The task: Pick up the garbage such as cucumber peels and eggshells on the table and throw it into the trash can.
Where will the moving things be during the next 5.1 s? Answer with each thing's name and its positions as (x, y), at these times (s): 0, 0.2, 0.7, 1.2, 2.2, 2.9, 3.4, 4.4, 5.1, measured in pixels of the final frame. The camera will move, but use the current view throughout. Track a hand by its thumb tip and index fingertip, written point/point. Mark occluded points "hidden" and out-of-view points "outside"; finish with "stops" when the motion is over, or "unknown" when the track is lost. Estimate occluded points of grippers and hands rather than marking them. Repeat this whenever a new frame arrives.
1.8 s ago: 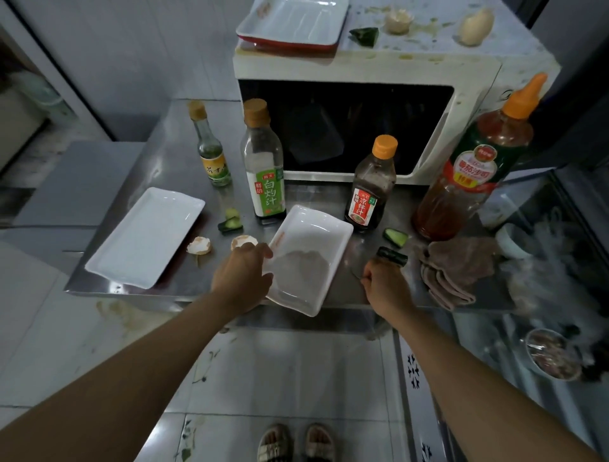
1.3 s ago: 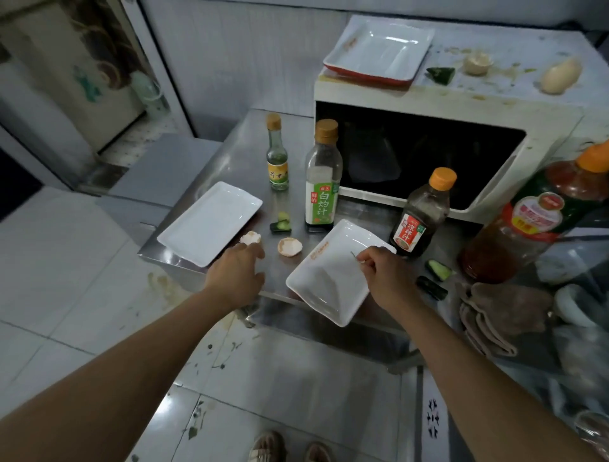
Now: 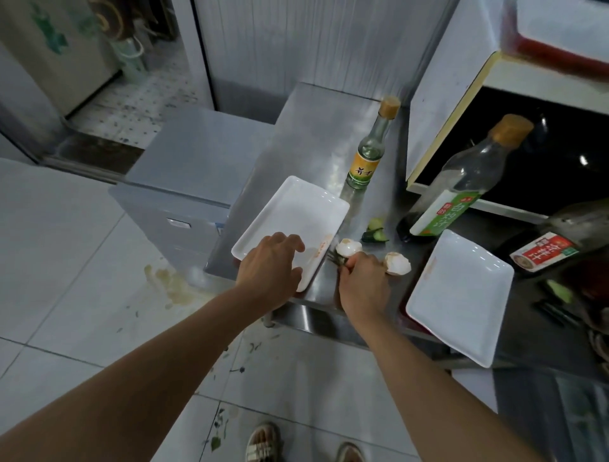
pale green cucumber scraps: (375, 231) (375, 231) (375, 231) (375, 231) (379, 234) (422, 236) (520, 284) (540, 285) (521, 282)
thin green stem: hidden hidden (381, 249) (425, 240) (434, 242) (486, 256) (604, 328) hidden hidden
short green stem: (333, 258) (335, 262) (385, 256) (425, 245) (429, 247) (480, 264) (590, 324) hidden hidden
left hand: (302, 265)/(303, 243) (305, 264)/(306, 240) (329, 249)/(331, 228) (370, 241)/(373, 214) (377, 238)/(378, 224) (415, 244)/(428, 226) (517, 294)/(534, 270) (542, 285)/(542, 269) (521, 284)/(525, 268)
right hand: (348, 262)/(350, 262) (348, 262)/(348, 263) (399, 262)/(398, 265) (438, 252)/(433, 248) (445, 250)/(442, 245) (492, 276)/(503, 267) outside (574, 296)/(572, 294) (548, 291)/(557, 270)

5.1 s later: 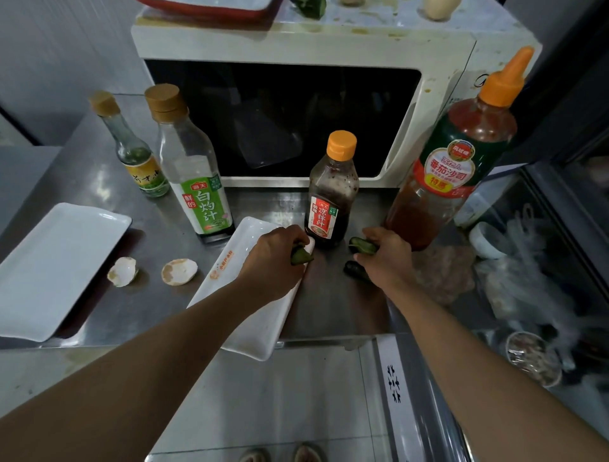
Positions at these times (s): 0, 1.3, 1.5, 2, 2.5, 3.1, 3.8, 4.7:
pale green cucumber scraps: (301, 255) (305, 268) (304, 271) (299, 270) (302, 271) (302, 273) (299, 275) (301, 210)
green cucumber wedge: (363, 246) (359, 274) (354, 282) (351, 285) (352, 283) (350, 285) (351, 284) (385, 210)
dark cucumber strip: (356, 271) (356, 271) (356, 271) (354, 268) (359, 268) (361, 280) (354, 278) (389, 200)
left hand: (302, 258)/(306, 240) (306, 274)/(312, 251) (305, 277)/(312, 254) (300, 275)/(307, 255) (303, 275)/(309, 256) (303, 278)/(309, 257) (299, 278)/(306, 260) (301, 219)/(310, 194)
right hand: (356, 253)/(364, 229) (355, 279)/(354, 261) (354, 285)/(352, 264) (336, 294)/(357, 248) (363, 266)/(361, 257) (361, 281)/(358, 269) (349, 288)/(353, 268) (379, 213)/(382, 188)

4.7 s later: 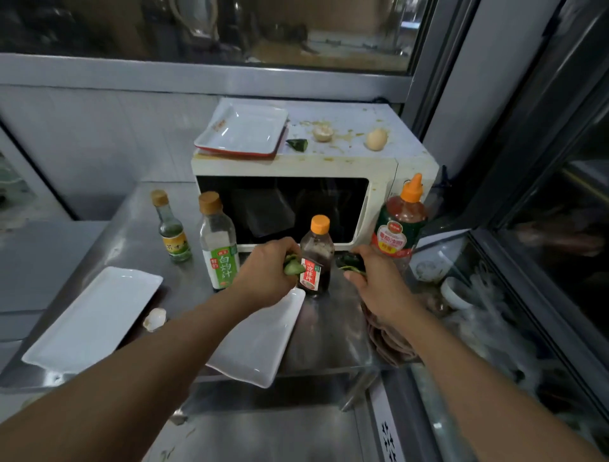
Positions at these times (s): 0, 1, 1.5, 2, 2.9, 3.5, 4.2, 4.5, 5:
pale green cucumber scraps: (294, 267) (285, 190) (257, 138) (257, 132) (252, 133) (253, 132) (278, 129) (311, 162) (350, 239)
green cucumber wedge: (349, 266) (351, 182) (312, 136) (297, 136) hidden hidden hidden hidden hidden
dark cucumber strip: (351, 259) (355, 174) (317, 131) (305, 132) (297, 144) (297, 140) (331, 131) (374, 157) (433, 236)
dark cucumber end chunk: (298, 145) (298, 145) (298, 145) (298, 145) (290, 150) (289, 147) (319, 135) (360, 160) (414, 236)
left hand: (294, 273)/(300, 256) (291, 200)/(290, 178) (259, 148)/(262, 127) (258, 139)/(263, 121) (254, 140)/(259, 123) (255, 140)/(260, 122) (280, 137)/(285, 116) (311, 169)/(319, 145) (347, 249)/(359, 225)
right hand: (345, 268)/(347, 251) (346, 183)/(349, 166) (308, 137)/(313, 125) (298, 138)/(301, 127) (297, 147)/(288, 135) (292, 144)/(290, 137) (322, 137)/(322, 125) (363, 163)/(361, 150) (424, 245)/(419, 217)

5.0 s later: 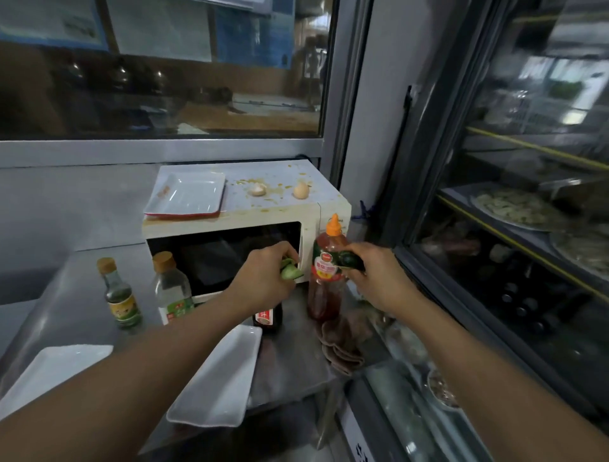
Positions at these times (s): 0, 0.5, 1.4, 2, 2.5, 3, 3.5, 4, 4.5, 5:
pale green cucumber scraps: (290, 271) (312, 364) hidden hidden hidden hidden hidden hidden hidden hidden
dark cucumber strip: (349, 259) (396, 403) hidden hidden hidden hidden hidden hidden hidden hidden
dark cucumber end chunk: (337, 261) (379, 394) hidden hidden hidden hidden hidden hidden hidden hidden
left hand: (289, 280)/(296, 260) (313, 379)/(327, 355) unknown
right hand: (344, 266)/(337, 247) (387, 409)/(386, 389) unknown

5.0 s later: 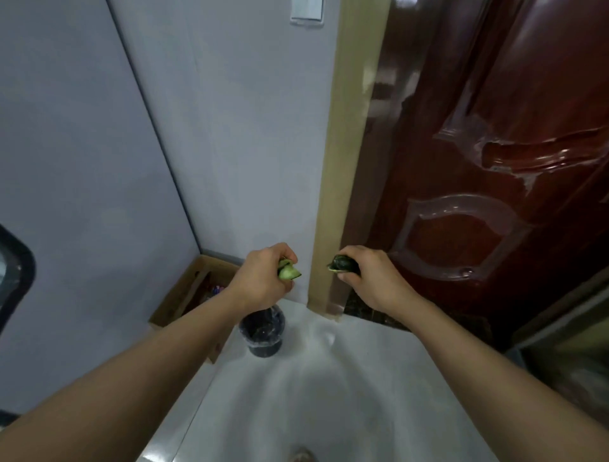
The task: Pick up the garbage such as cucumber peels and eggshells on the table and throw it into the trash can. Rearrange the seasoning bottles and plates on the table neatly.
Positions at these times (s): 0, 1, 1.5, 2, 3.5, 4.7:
pale green cucumber scraps: (288, 271) (270, 230) (259, 279) (260, 315) (275, 299) hidden
dark cucumber strip: (344, 263) (286, 212) (273, 255) (267, 300) hidden hidden
dark cucumber end chunk: (334, 266) (283, 217) (271, 260) (265, 304) hidden hidden
left hand: (290, 280)/(294, 261) (277, 231)/(270, 223) (265, 279)/(257, 273) (263, 315)/(256, 311) (251, 302)/(239, 294) (138, 285)/(95, 274)
right hand: (339, 270)/(337, 261) (287, 215)/(281, 214) (273, 259)/(269, 258) (267, 304)/(263, 303) (267, 290)/(251, 283) (190, 249)/(132, 235)

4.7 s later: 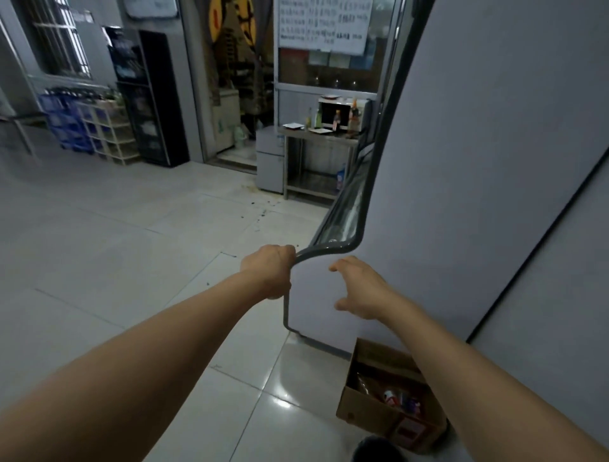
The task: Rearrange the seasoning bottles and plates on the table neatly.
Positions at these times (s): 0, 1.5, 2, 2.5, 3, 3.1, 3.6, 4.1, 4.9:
left hand: (286, 275)/(291, 253) (176, 154)/(183, 144) (202, 139)/(208, 132) (220, 128)/(225, 122) (251, 115)/(255, 111) (255, 114)/(259, 109) (274, 107)/(278, 104) (286, 108)/(289, 105) (296, 111)/(298, 109)
right hand: (331, 302)/(328, 261) (200, 166)/(203, 147) (218, 148)/(224, 132) (232, 133)/(239, 121) (262, 120)/(266, 111) (266, 118)/(270, 109) (285, 110)/(289, 105) (296, 109)/(301, 105) (307, 112)/(310, 110)

